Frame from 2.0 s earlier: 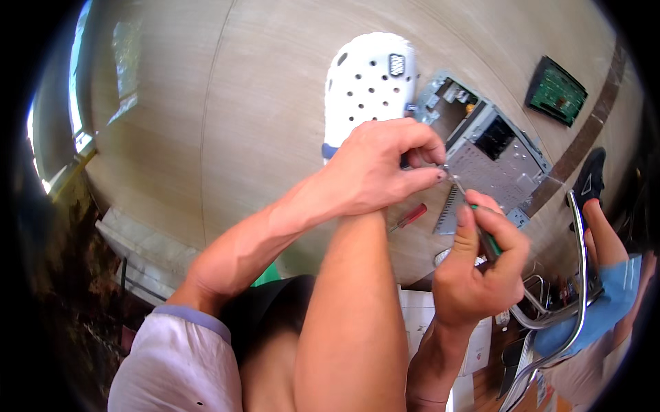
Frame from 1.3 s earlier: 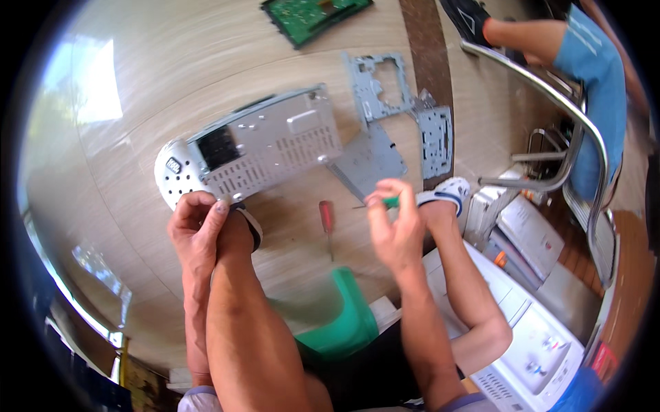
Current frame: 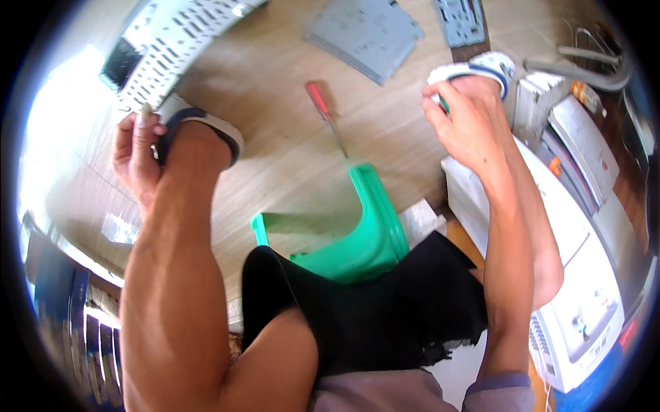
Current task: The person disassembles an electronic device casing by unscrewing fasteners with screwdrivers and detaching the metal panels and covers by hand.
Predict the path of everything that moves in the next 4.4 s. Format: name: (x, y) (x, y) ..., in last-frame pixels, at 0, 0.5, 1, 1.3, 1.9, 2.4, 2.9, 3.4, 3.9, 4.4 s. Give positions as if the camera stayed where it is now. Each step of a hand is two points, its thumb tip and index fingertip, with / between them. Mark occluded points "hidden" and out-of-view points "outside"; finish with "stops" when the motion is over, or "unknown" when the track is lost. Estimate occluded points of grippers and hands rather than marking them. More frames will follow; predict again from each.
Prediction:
green-handled screwdriver: (442, 103) (427, 97) (407, 82) (391, 77) (396, 74) (388, 70) (397, 65) (406, 59) (414, 54) (329, 9)
right hand: (433, 113)/(436, 104) (403, 87)/(409, 87) (386, 72)/(389, 68) (373, 66)/(377, 60) (379, 64)/(383, 59) (377, 60)/(376, 52) (381, 56)/(382, 51) (386, 57)/(388, 53) (395, 45)/(402, 43) (265, 11)/(273, 2)

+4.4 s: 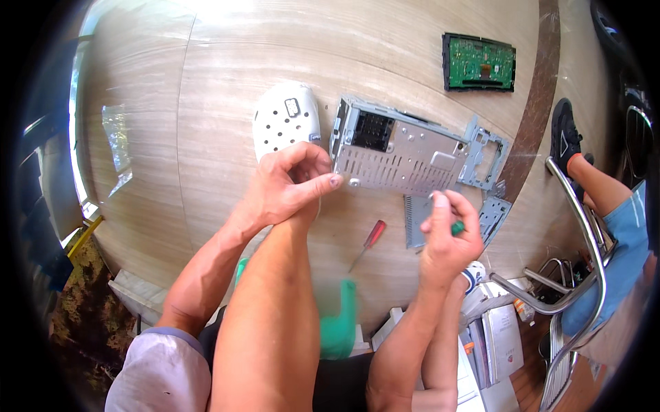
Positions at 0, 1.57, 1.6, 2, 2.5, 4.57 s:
green-handled screwdriver: (456, 228) (439, 192) (433, 188) (438, 190) (479, 232) (425, 206)
small silver screw: (432, 195) (413, 154) (407, 152) hidden hidden (391, 155)
left hand: (336, 185)/(326, 173) (349, 188)/(341, 161) (350, 188)/(341, 161) (342, 187)/(334, 163) stops
right hand: (433, 193)/(437, 189) (407, 160)/(413, 152) (408, 160)/(413, 152) (418, 179)/(440, 152) (485, 234)/(505, 221) (423, 216)/(443, 213)

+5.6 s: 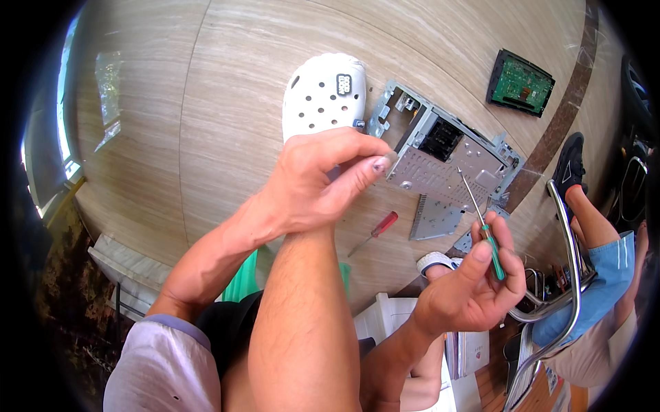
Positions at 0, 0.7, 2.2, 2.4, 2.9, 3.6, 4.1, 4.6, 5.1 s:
green-handled screwdriver: (486, 230) (500, 268) (494, 258) (493, 257) (493, 256) (484, 261) (479, 252) (480, 252) (478, 257)
left hand: (385, 169)/(388, 153) (466, 168)/(469, 184) (459, 168)/(457, 190) (458, 168)/(457, 190) (457, 164)/(456, 187) (455, 162)/(454, 185) (452, 168)/(451, 188) (455, 167)/(458, 183) (453, 173)/(457, 190)
right hand: (487, 245)/(505, 247) (503, 300)/(521, 289) (496, 282)/(520, 277) (497, 282)/(520, 276) (496, 282)/(510, 273) (485, 268)/(500, 261) (493, 255)/(480, 209) (493, 251)/(477, 200) (493, 262)/(467, 208)

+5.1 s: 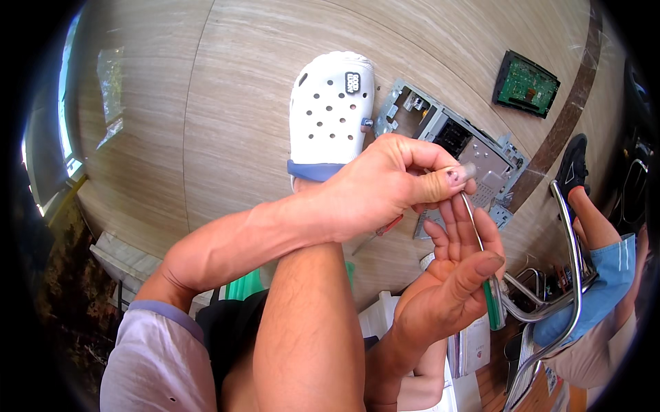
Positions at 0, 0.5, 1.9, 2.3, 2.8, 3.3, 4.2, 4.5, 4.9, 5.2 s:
green-handled screwdriver: (485, 259) (486, 259) (497, 244) (493, 224) (495, 208) (495, 202) (468, 174) (492, 201) (491, 206) (487, 198)
small silver screw: hidden hidden (470, 185) (462, 176) (458, 163) stops
left hand: (461, 175)/(464, 191) (464, 175)/(467, 189) (436, 147)/(440, 159) (408, 121)/(416, 135) (408, 120)/(416, 135) (412, 121)/(420, 134) (494, 254)/(501, 238) (494, 247)/(508, 224) (489, 248)/(522, 225) (481, 228)/(522, 195)
right hand: (500, 264)/(474, 209) (500, 271)/(477, 209) (501, 219)/(483, 203) (493, 196)/(476, 187) (491, 181)/(476, 173) (487, 175)/(474, 169) (481, 175)/(475, 167) (483, 183)/(488, 170) (509, 242)/(534, 233) (497, 239)/(522, 216)

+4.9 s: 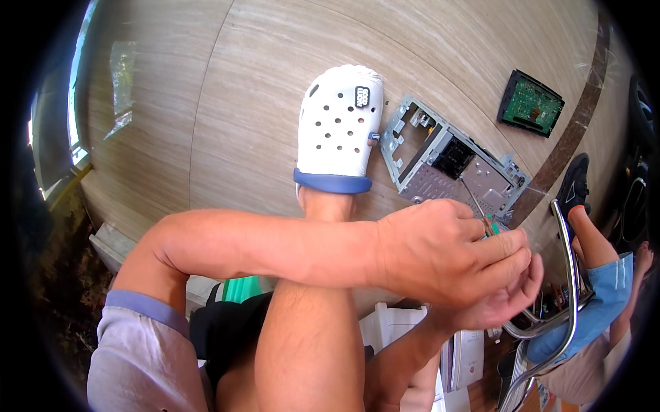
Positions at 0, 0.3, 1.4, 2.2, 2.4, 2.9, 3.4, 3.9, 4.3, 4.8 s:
left hand: (485, 262)/(518, 241) (478, 243)/(520, 211) (443, 179)/(459, 108) stops
right hand: (505, 257)/(530, 249) (494, 253)/(519, 232) (491, 222)/(516, 211) (491, 214)/(519, 205) (494, 211)/(525, 194) (490, 211)/(521, 194) (488, 219)/(517, 196) (484, 216)/(499, 212) (493, 218)/(507, 209) (490, 218)/(499, 210)

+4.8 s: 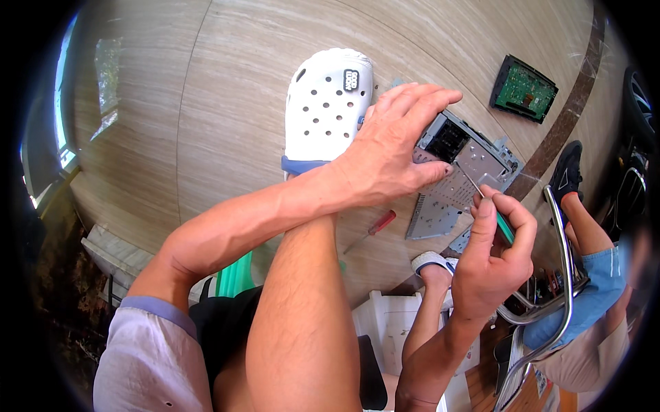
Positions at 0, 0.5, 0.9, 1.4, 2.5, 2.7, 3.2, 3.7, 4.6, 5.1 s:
green-handled screwdriver: (494, 211) (491, 208) (492, 208) (493, 209) (490, 190) (483, 183) (478, 182) (473, 181) (471, 175) (473, 176)
right hand: (486, 204)/(495, 196) (488, 209)/(486, 200) (488, 204)/(489, 191) (485, 198)/(493, 193) (490, 203)/(496, 192) (487, 178)/(492, 193) (493, 210)/(493, 185) (479, 187)/(482, 193) (482, 190)/(482, 186) (484, 179)/(481, 180)

